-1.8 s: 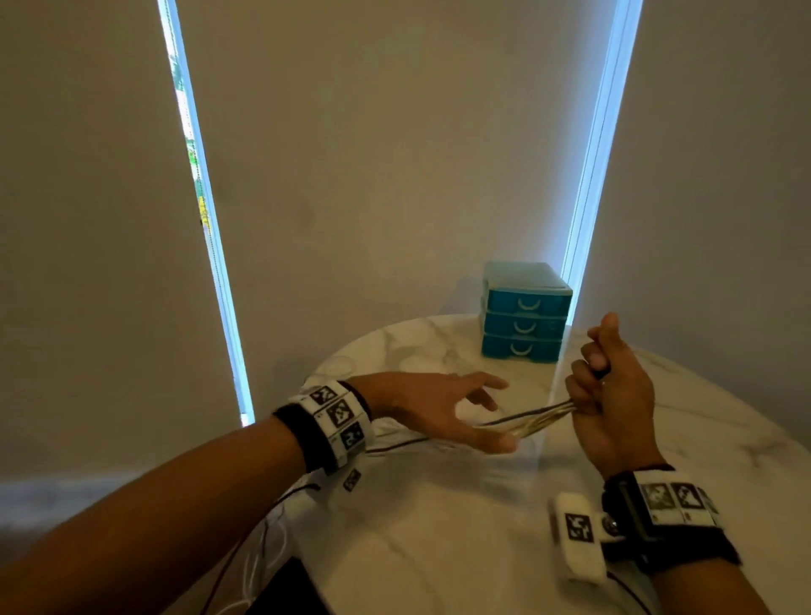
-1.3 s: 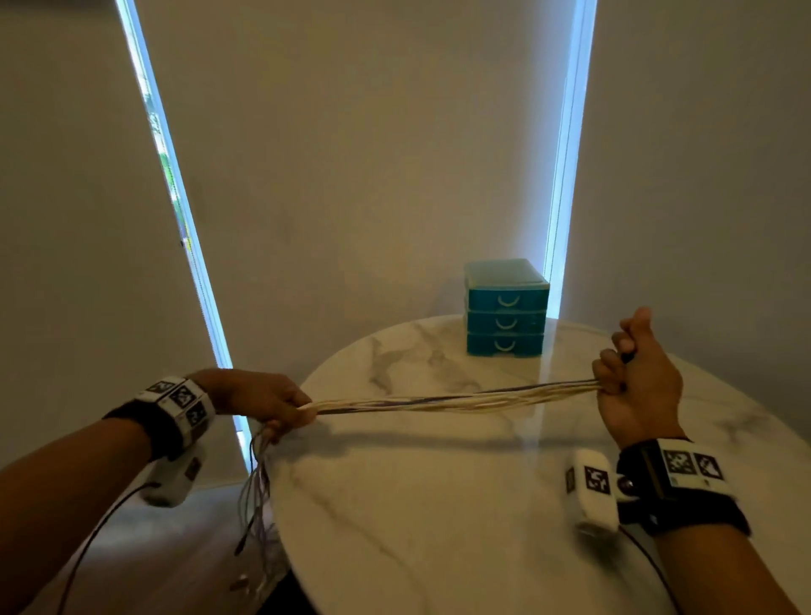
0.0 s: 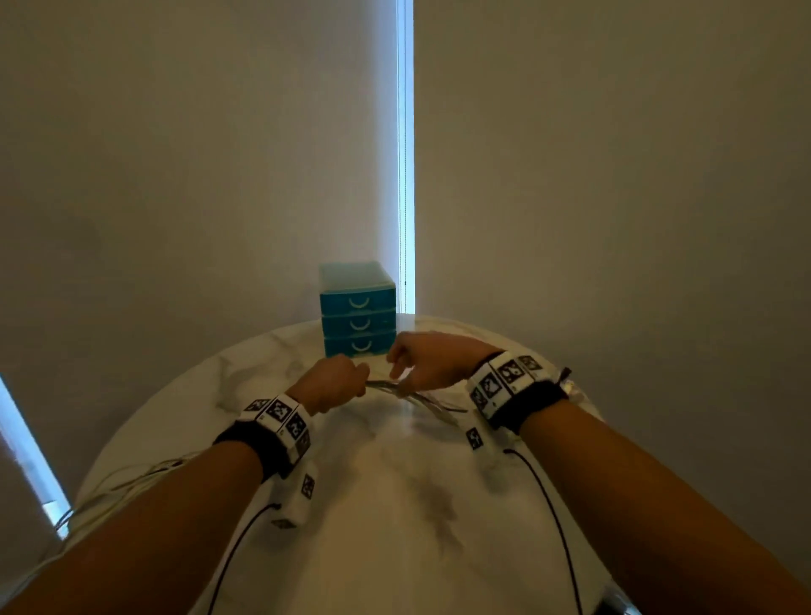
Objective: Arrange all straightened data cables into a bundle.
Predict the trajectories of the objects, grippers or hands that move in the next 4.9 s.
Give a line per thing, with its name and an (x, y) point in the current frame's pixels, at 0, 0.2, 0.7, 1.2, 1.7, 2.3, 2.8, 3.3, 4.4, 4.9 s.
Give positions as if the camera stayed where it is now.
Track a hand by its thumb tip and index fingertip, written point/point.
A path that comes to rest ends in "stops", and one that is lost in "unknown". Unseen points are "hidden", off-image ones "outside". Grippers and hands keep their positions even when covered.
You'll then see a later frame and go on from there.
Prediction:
bundle of white and dark data cables: (379, 384) (374, 384) (375, 364) (405, 299) (417, 360) (379, 387) (420, 385) (454, 378) (334, 389) (333, 382)
left hand: (363, 373)/(356, 391) (365, 366)/(357, 388) (382, 397)/(353, 407) (322, 344)/(303, 358) (331, 361)/(321, 373) (289, 393)/(292, 407) (383, 347)/(358, 362) (448, 390)/(422, 414) (334, 366)/(323, 404) (271, 370)/(267, 399)
right hand: (393, 392)/(389, 360) (361, 405)/(378, 401) (401, 335)/(423, 351) (513, 244)/(542, 278) (501, 375)/(519, 388) (447, 410)/(473, 404) (462, 388)/(481, 403) (475, 376)/(496, 391) (314, 405)/(342, 408) (350, 386)/(352, 401)

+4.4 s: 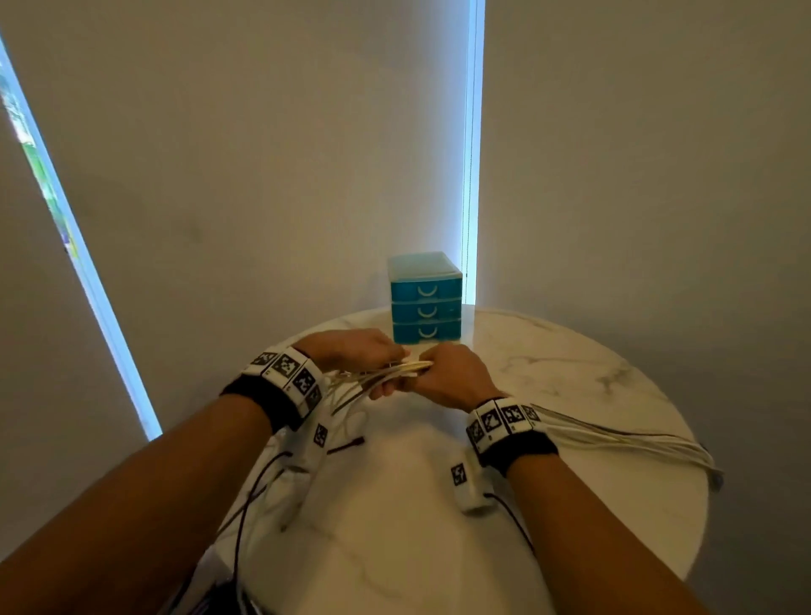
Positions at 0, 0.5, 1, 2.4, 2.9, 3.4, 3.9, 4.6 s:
bundle of white and dark data cables: (408, 369) (408, 362) (411, 356) (419, 353) (428, 350) (431, 350) (427, 351) (439, 347)
left hand: (410, 348)/(399, 382) (355, 347)/(352, 373) (330, 321)/(337, 330) (316, 375)/(279, 402) (410, 433)/(384, 413) (391, 409)/(377, 402) (236, 342)/(203, 338) (417, 367)/(402, 295)
right hand: (391, 382)/(415, 387) (422, 367)/(424, 381) (425, 357)/(423, 369) (435, 350)/(435, 368) (444, 360)/(443, 373) (446, 356)/(444, 372) (458, 356)/(455, 373) (450, 357)/(445, 368)

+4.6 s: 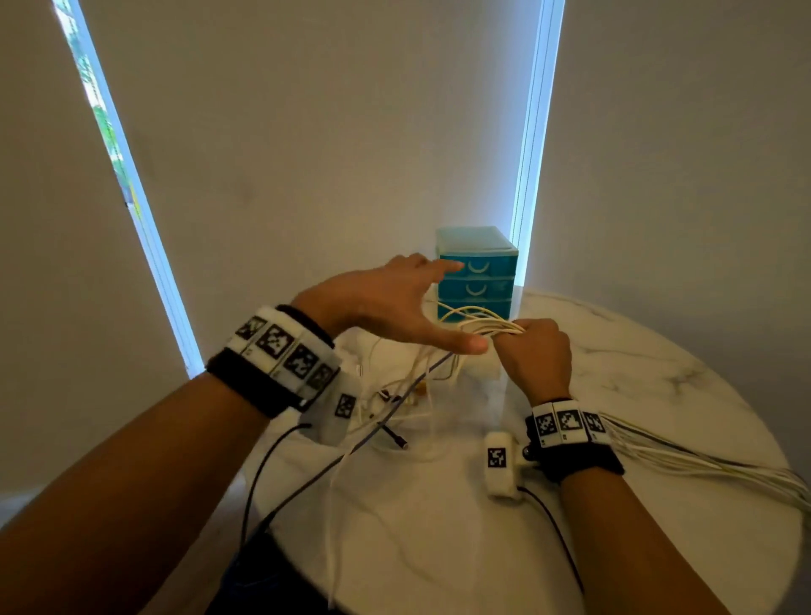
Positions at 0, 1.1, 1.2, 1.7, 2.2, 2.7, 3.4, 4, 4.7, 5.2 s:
bundle of white and dark data cables: (494, 326) (456, 320) (458, 320) (425, 323) (357, 380) (351, 388) (399, 363) (403, 342) (318, 383) (463, 290)
left hand: (477, 344)/(461, 265) (368, 361)/(352, 375) (366, 359)/(350, 372) (302, 329)/(302, 353) (226, 370)/(215, 403) (236, 336)/(236, 355) (351, 324)/(338, 345) (268, 329)/(268, 324) (500, 292)/(510, 366) (438, 249)/(442, 279)
right hand: (505, 337)/(499, 349) (527, 318)/(524, 341) (526, 315)/(524, 337) (506, 323)/(503, 342) (390, 391)/(409, 402) (376, 373)/(409, 408) (421, 354)/(429, 403) (548, 328)/(560, 335) (500, 326)/(514, 340) (469, 323)/(479, 366)

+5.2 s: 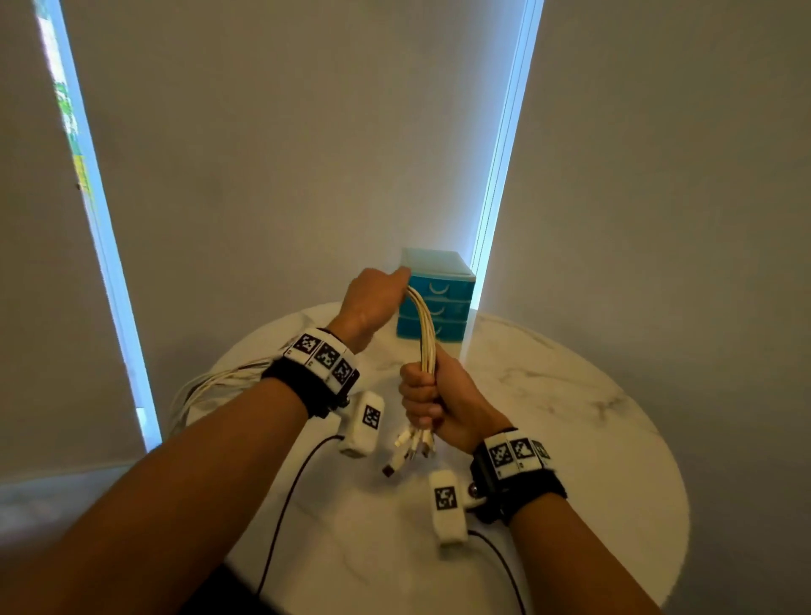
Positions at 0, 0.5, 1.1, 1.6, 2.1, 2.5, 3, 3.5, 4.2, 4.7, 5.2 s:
bundle of white and dark data cables: (422, 311) (410, 312) (409, 339) (409, 339) (399, 341) (397, 346) (395, 336) (398, 333) (436, 309) (426, 300) (444, 352)
left hand: (402, 270)/(403, 298) (392, 284)/(396, 328) (405, 421)/(391, 402) (411, 418)/(396, 410) (411, 391)/(406, 388) (420, 425)/(419, 420) (400, 400)/(407, 395) (434, 399)/(409, 381) (441, 313)/(431, 308) (447, 293)/(431, 314) (496, 311)/(474, 319)
right hand: (425, 341)/(430, 381) (457, 317)/(440, 348) (465, 338)/(450, 360) (451, 327)/(438, 349) (463, 326)/(424, 331) (468, 328)/(434, 334) (453, 327)/(414, 337) (454, 327)/(427, 348) (460, 313)/(429, 350) (453, 310)/(426, 359) (391, 367)/(395, 381)

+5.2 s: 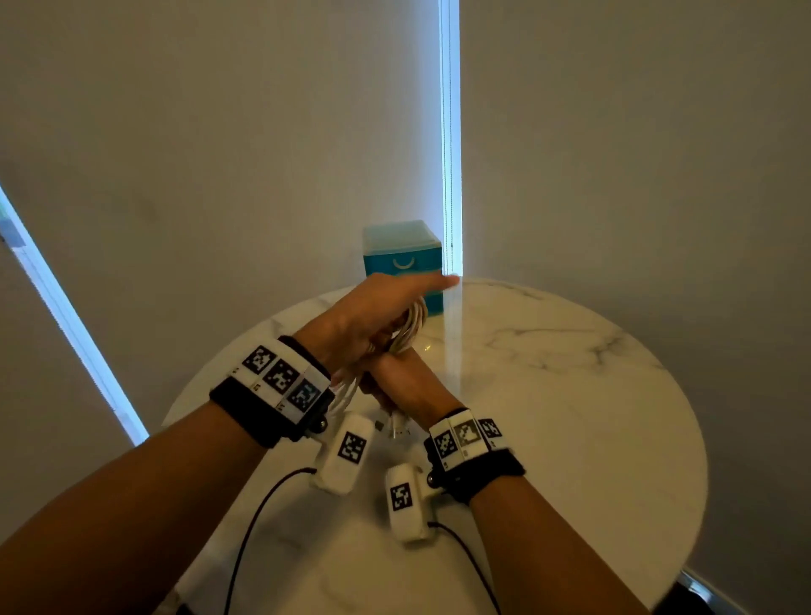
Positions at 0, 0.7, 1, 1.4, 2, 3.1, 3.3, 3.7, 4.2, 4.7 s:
bundle of white and dark data cables: (405, 332) (388, 353) (379, 344) (381, 344) (412, 326) (418, 353) (450, 348) (465, 368) (439, 377) (387, 388)
left hand: (450, 275)/(433, 289) (451, 301)/(432, 309) (437, 284)/(426, 286) (459, 303)/(441, 305) (471, 255)/(448, 309) (402, 322)/(383, 361) (452, 315)/(429, 355) (444, 357)/(423, 392) (431, 323)/(412, 359) (398, 292)/(389, 333)
right hand: (353, 361)/(357, 377) (368, 354)/(367, 358) (353, 350)/(351, 380) (355, 327)/(353, 328) (373, 342)/(382, 365) (453, 303)/(420, 309) (496, 303)/(480, 319) (520, 307)/(509, 329) (445, 303)/(460, 362) (365, 339)/(386, 398)

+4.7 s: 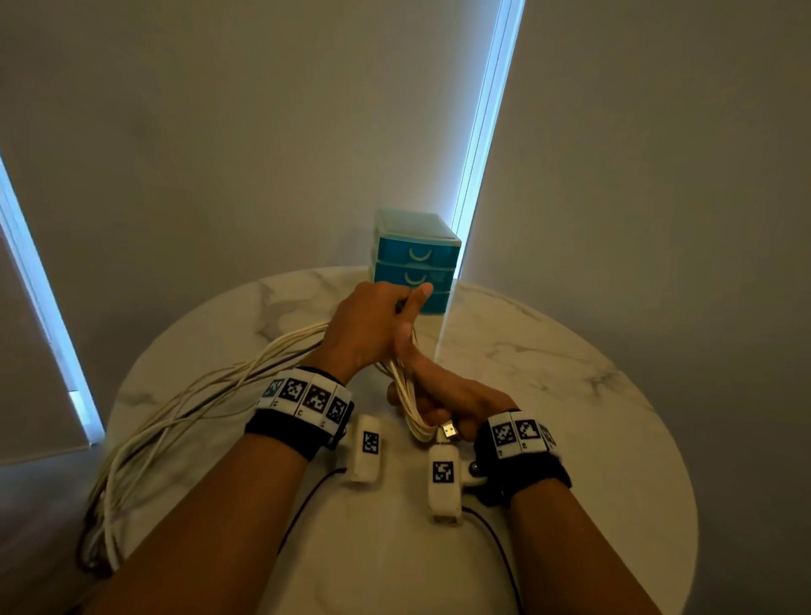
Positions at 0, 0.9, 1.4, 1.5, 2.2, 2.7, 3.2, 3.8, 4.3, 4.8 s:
bundle of white and dark data cables: (400, 383) (412, 345) (409, 359) (410, 358) (411, 339) (394, 322) (407, 321) (439, 310) (422, 311) (430, 304)
left hand: (429, 284)/(410, 325) (409, 343)/(423, 318) (408, 352)/(430, 337) (402, 350)/(428, 336) (409, 314)/(404, 305) (390, 298)/(393, 287) (408, 317)/(419, 299) (449, 293)/(486, 306) (454, 290)/(474, 279) (461, 271)/(471, 263)
right hand: (394, 327)/(395, 392) (401, 388)/(421, 396) (399, 403)/(410, 414) (393, 397)/(408, 415) (395, 376)/(409, 405) (371, 350)/(374, 375) (357, 351)/(354, 355) (377, 291)/(372, 319) (373, 319)/(376, 343) (383, 308)/(395, 338)

